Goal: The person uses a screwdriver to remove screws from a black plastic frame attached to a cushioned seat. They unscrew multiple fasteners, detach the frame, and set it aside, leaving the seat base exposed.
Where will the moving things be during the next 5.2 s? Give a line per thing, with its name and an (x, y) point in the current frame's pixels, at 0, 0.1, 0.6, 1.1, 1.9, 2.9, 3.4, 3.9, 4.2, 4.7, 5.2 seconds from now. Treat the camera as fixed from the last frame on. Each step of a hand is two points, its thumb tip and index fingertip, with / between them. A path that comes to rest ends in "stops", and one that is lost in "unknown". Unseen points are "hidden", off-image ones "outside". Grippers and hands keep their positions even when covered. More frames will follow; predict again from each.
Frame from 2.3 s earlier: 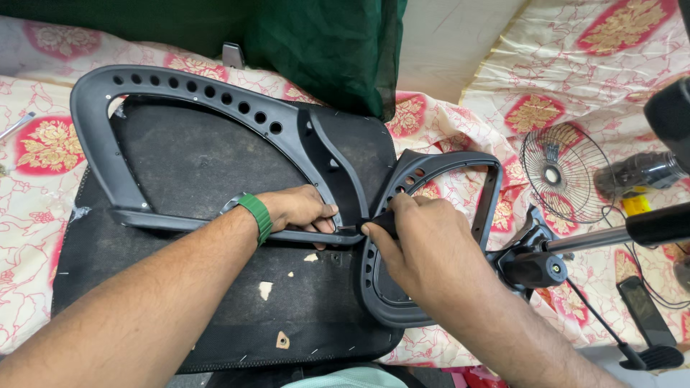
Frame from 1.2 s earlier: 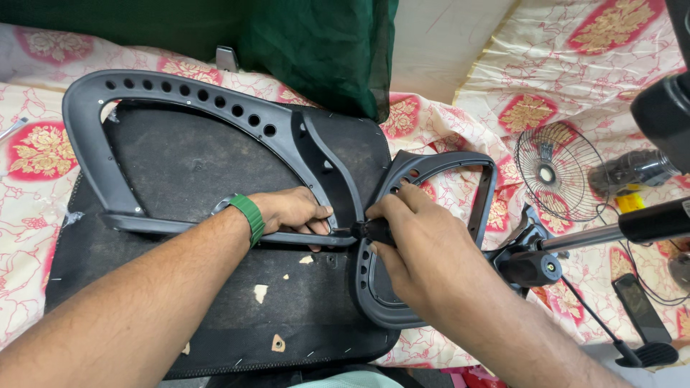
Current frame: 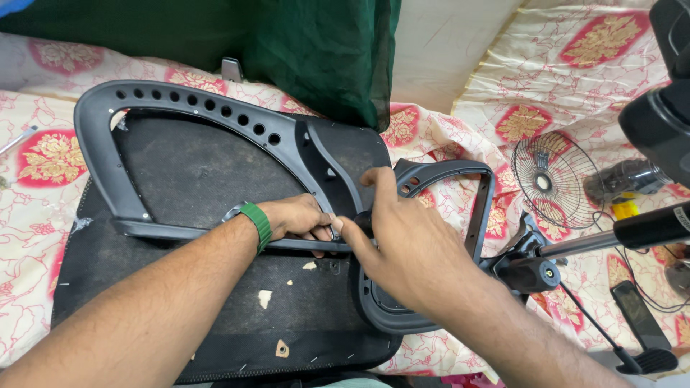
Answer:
black-handled screwdriver: (364, 223) (358, 221) (360, 222) (362, 225) (351, 224) (354, 226) (356, 225) (350, 229) (353, 231) (357, 233) (339, 238)
right hand: (348, 227)/(379, 191) (348, 232)/(364, 184) (392, 261)/(363, 229) (357, 234)/(387, 229) (387, 241)/(366, 219) (392, 240)/(373, 224) (361, 233)/(385, 230) (387, 244)/(369, 224) (380, 267)/(369, 257) (377, 250)/(388, 242) (388, 263)/(383, 257)

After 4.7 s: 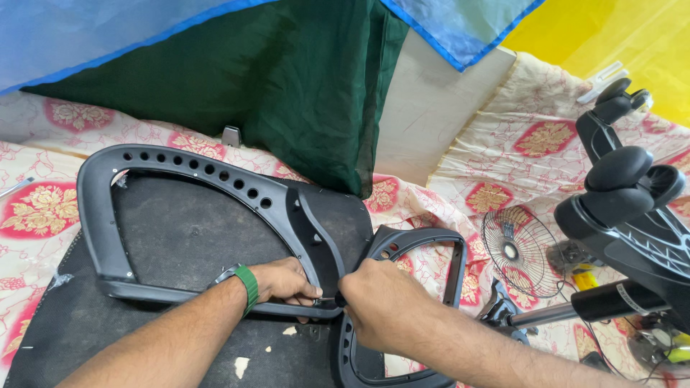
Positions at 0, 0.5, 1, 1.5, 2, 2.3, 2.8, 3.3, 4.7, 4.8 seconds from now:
black plastic armrest frame with holes: (231, 188) (230, 190) (231, 188) (231, 187) (232, 188) (232, 187) (246, 194) (238, 193) (228, 189) (228, 189)
black-handled screwdriver: (339, 299) (322, 303) (324, 297) (327, 292) (326, 297) (326, 296) (325, 297) hidden (332, 305) (332, 307)
left hand: (318, 292)/(313, 300) (318, 291)/(316, 300) (317, 291)/(316, 297) (320, 290)/(315, 299) (320, 290)/(313, 295) (321, 289)/(315, 294) (319, 289)/(314, 297) (318, 291)/(306, 298) (317, 290)/(301, 294) (316, 293)/(300, 298)
right hand: (357, 316)/(367, 308) (367, 329)/(362, 322) (356, 314)/(349, 302) (350, 302)/(354, 286) (362, 330)/(363, 315) (361, 323)/(356, 311) (357, 330)/(356, 313) (351, 332)/(351, 316) (364, 310)/(340, 305) (367, 314)/(347, 311)

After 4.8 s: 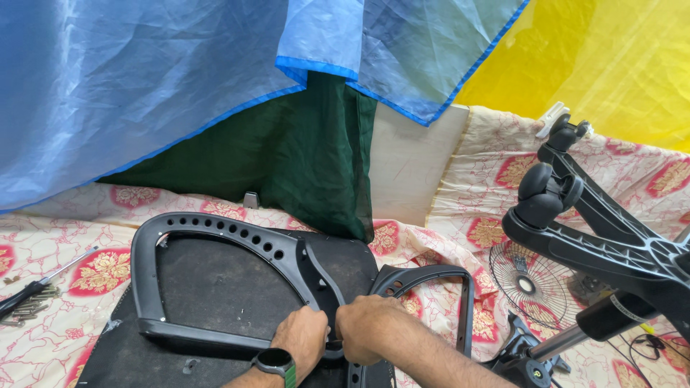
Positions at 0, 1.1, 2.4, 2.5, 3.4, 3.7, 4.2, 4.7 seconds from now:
black plastic armrest frame with holes: (249, 240) (252, 243) (253, 241) (248, 241) (244, 243) (237, 246) (226, 243) (241, 243)
black-handled screwdriver: (334, 341) (320, 344) hidden hidden hidden hidden (355, 335) (327, 303)
left hand: (327, 331)/(312, 337) (327, 356)/(324, 353) (303, 362)/(312, 347) (291, 345)/(296, 332) (235, 361)/(239, 342) (233, 363)/(233, 345) (184, 289)/(182, 266) (184, 306)/(155, 269)
right hand: (365, 346)/(350, 345) (341, 359)/(353, 344) (338, 340)/(353, 322) (335, 341)/(355, 323) (315, 334)/(341, 312) (332, 345)/(350, 327) (346, 354)/(352, 341) (322, 316)/(337, 293)

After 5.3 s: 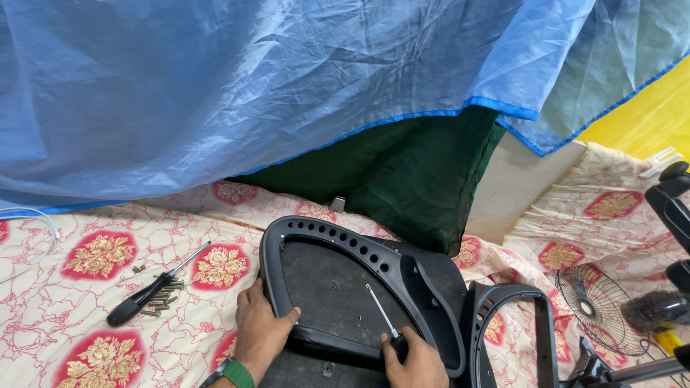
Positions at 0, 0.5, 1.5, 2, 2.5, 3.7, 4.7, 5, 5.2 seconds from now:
black plastic armrest frame with holes: (357, 249) (354, 250) (356, 250) (357, 252) (369, 258) (342, 248) (354, 256) stops
black-handled screwdriver: (396, 337) (393, 344) (398, 346) (398, 351) (402, 352) (406, 310) (408, 318) (372, 319) (354, 329)
left hand: (297, 311)/(255, 282) (286, 306)/(254, 278) (281, 302)/(255, 273) (280, 305)/(256, 274) (281, 303)/(261, 279) (284, 296)/(269, 290) (285, 306)/(271, 293) (289, 302)/(267, 300) (286, 299)/(264, 302)
right hand: (385, 338)/(396, 346) (381, 337)/(388, 351) (376, 337)/(389, 354) (380, 338)/(392, 370) (384, 339)/(398, 366) (406, 331)/(410, 301) (422, 330)/(413, 316) (381, 335)/(380, 316) (367, 339)/(365, 322)

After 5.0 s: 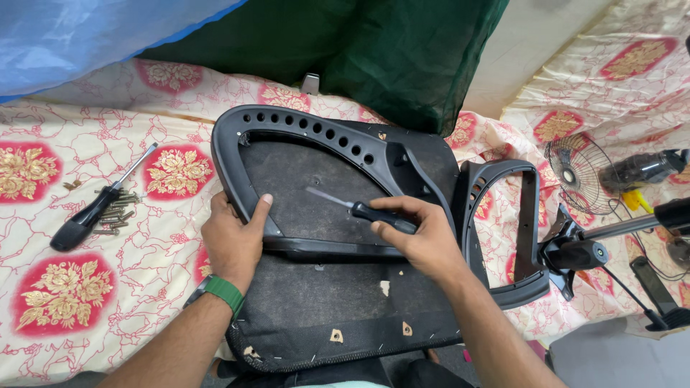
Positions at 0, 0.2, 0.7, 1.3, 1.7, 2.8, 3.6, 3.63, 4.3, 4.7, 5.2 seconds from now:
black plastic armrest frame with holes: (335, 142) (335, 145) (331, 144) (333, 142) (333, 143) (333, 143) (338, 143) (339, 143) (320, 145) stops
black-handled screwdriver: (362, 210) (343, 223) (326, 223) (316, 226) (318, 230) (395, 224) (408, 208) (410, 207) (412, 179) stops
left hand: (266, 200)/(240, 200) (262, 197)/(237, 202) (256, 195)/(234, 203) (260, 194)/(237, 203) (258, 196)/(235, 203) (333, 216)/(323, 209) (325, 218)/(318, 212) (325, 219)/(319, 212) (336, 171)/(335, 171) (340, 161)/(340, 167) (352, 171)/(348, 166)
right hand: (373, 226)/(371, 206) (358, 233)/(355, 215) (339, 231)/(332, 213) (334, 238)/(315, 222) (323, 236)/(312, 221) (400, 235)/(398, 217) (417, 220)/(411, 206) (418, 218)/(412, 204) (425, 187)/(417, 174) (420, 186)/(412, 173) (418, 188)/(412, 174)

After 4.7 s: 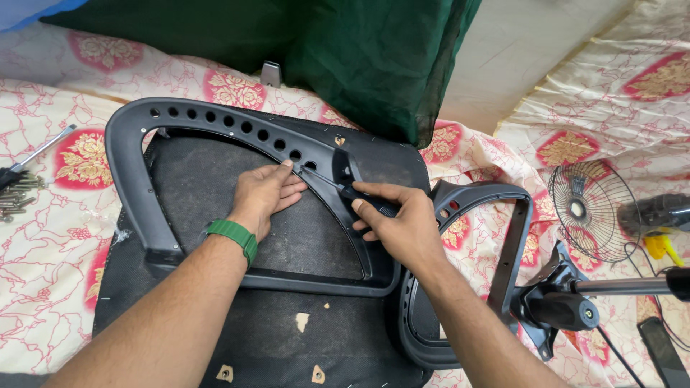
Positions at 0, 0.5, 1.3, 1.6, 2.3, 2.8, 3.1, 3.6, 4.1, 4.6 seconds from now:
black-handled screwdriver: (347, 191) (349, 194) (351, 197) (350, 197) (344, 193) (332, 176) (329, 161) (315, 159) (315, 167) (321, 168)
left hand: (289, 164)/(295, 171) (301, 177)/(301, 171) (299, 172)/(297, 169) (299, 170)/(299, 170) (298, 173)/(300, 170) (295, 164)/(300, 170) unknown
right hand: (356, 204)/(355, 187) (355, 205)/(355, 188) (356, 208)/(356, 191) (356, 209)/(354, 192) (350, 204)/(350, 183) (337, 194)/(342, 154) (330, 170)/(337, 145) (315, 169)/(317, 122) (308, 181)/(313, 143) (309, 171)/(312, 141)

